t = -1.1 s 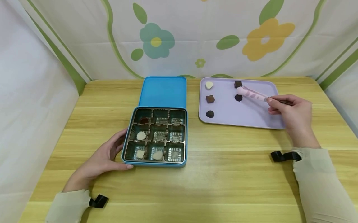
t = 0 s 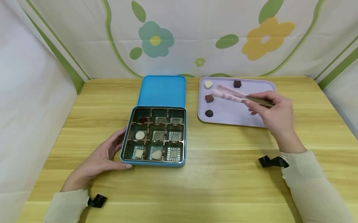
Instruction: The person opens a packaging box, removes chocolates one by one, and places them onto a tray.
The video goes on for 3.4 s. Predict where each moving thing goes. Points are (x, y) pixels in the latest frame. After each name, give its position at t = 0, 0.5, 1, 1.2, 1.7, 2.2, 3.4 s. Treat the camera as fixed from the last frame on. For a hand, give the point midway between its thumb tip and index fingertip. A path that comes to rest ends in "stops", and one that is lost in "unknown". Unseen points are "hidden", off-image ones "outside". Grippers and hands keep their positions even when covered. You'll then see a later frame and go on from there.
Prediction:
pink-tipped metal tongs: (243, 98) (206, 122) (184, 137) (178, 140) (164, 144) (163, 143) (174, 132)
right hand: (250, 99) (212, 123) (188, 139) (180, 143) (168, 144) (167, 144) (181, 132)

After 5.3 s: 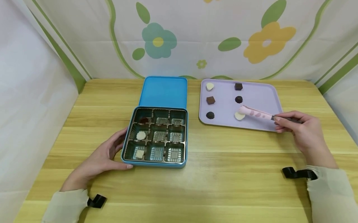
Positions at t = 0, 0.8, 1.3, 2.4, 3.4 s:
pink-tipped metal tongs: (269, 116) (273, 117) (272, 117) (273, 115) (168, 111)
right hand: (278, 118) (281, 117) (281, 118) (282, 116) (171, 112)

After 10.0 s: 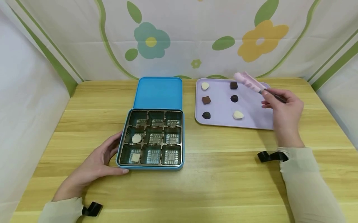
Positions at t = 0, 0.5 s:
pink-tipped metal tongs: (260, 88) (198, 107)
right hand: (267, 89) (206, 109)

